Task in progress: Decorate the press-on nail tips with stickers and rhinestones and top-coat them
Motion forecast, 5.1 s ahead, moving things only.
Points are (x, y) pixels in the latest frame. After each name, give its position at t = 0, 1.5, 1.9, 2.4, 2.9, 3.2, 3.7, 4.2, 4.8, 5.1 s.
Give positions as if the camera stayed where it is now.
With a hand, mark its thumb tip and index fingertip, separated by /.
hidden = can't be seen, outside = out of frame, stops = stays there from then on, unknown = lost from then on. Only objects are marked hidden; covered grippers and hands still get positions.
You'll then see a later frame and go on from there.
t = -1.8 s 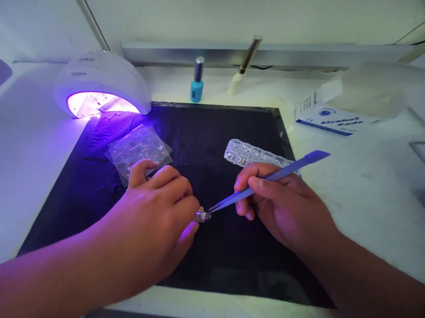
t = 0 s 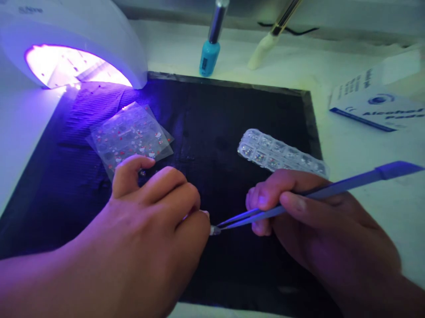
right hand: (312, 189)/(302, 208) (311, 191)/(301, 211) (313, 192)/(303, 212) (314, 193)/(303, 213) (315, 193)/(301, 208) (318, 197)/(307, 214) (316, 195)/(301, 214) stops

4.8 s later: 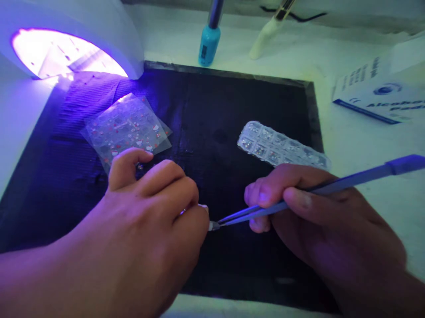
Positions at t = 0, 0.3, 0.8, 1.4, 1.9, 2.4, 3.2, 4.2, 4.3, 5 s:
purple tweezers: (321, 190) (320, 190) (326, 199) (332, 193) (325, 194) (326, 190) (323, 191) (306, 181) (292, 180) (281, 181)
left hand: (234, 220)/(224, 235) (231, 223)/(222, 235) (229, 220)/(227, 230) (240, 226)/(232, 231) (246, 225)/(238, 228) (241, 225)/(240, 227) (241, 225)/(240, 227) (242, 224)/(236, 230) (240, 225)/(237, 231) (240, 225)/(231, 232)
right hand: (317, 186)/(304, 206) (318, 186)/(305, 204) (318, 194)/(308, 213) (310, 192)/(305, 207) (312, 193)/(305, 211) (308, 194)/(306, 207) (309, 196)/(306, 212) (301, 187)/(301, 205) (296, 186)/(297, 204) (296, 187)/(297, 200)

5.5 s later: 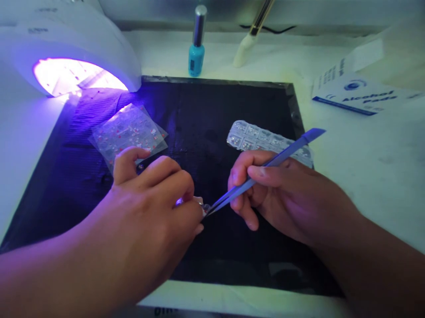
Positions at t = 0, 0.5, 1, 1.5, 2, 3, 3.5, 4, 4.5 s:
purple tweezers: (266, 169) (266, 170) (265, 167) (266, 166) (266, 168) (269, 168) (274, 166) (269, 166) (269, 170)
left hand: (235, 214)/(231, 220) (236, 214)/(232, 218) (237, 213)/(233, 217) (239, 213)/(233, 214) (241, 212)/(239, 211) stops
right hand: (276, 171)/(278, 184) (273, 176)/(278, 188) (276, 170)/(280, 183) (272, 171)/(273, 180) (271, 174)/(272, 183) (274, 176)/(273, 184) (276, 172)/(280, 186) (273, 170)/(274, 182) (271, 176)/(269, 181)

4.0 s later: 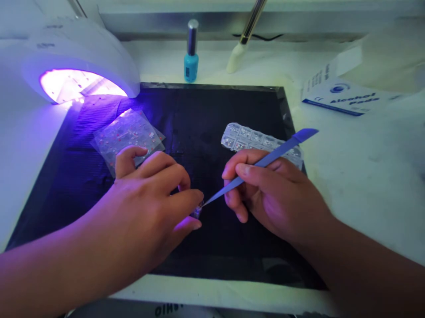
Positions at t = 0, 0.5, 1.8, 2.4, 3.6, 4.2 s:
purple tweezers: (260, 164) (259, 168) (318, 151) (241, 213) (216, 209) (215, 211)
left hand: (234, 209)/(234, 209) (234, 208)/(235, 209) (233, 204)/(230, 214) (232, 203)/(232, 211) (229, 197)/(224, 215) (227, 194)/(221, 214)
right hand: (264, 169)/(264, 179) (262, 174)/(260, 178) (313, 137)/(293, 159) (235, 225)/(262, 209) (238, 209)/(244, 218) (240, 207)/(243, 218)

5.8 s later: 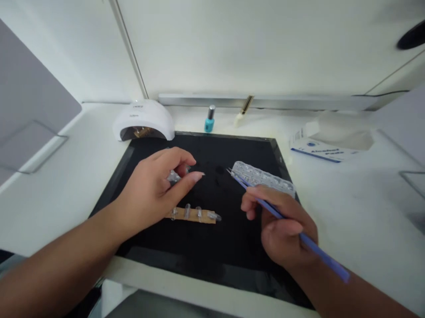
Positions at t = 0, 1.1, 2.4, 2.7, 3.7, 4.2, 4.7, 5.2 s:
purple tweezers: (286, 223) (219, 179) (221, 183) (230, 171) (274, 170) (276, 147) (275, 151) (279, 151)
tiny white nail sticker: (202, 174) (171, 174) (175, 177) (180, 163) (224, 159) (240, 140) (240, 144) (246, 142)
left hand: (232, 175)/(230, 170) (196, 167)/(196, 165) (202, 174)/(197, 167) (200, 175)/(196, 163) (196, 181)/(198, 175) (198, 178)/(198, 177) (197, 176)/(199, 176) (195, 179)/(197, 179)
right hand: (311, 221)/(277, 198) (231, 174)/(222, 169) (230, 177)/(219, 177) (239, 167)/(230, 166) (347, 174)/(342, 182) (350, 146)/(334, 142) (339, 151)/(327, 148) (349, 150)/(339, 146)

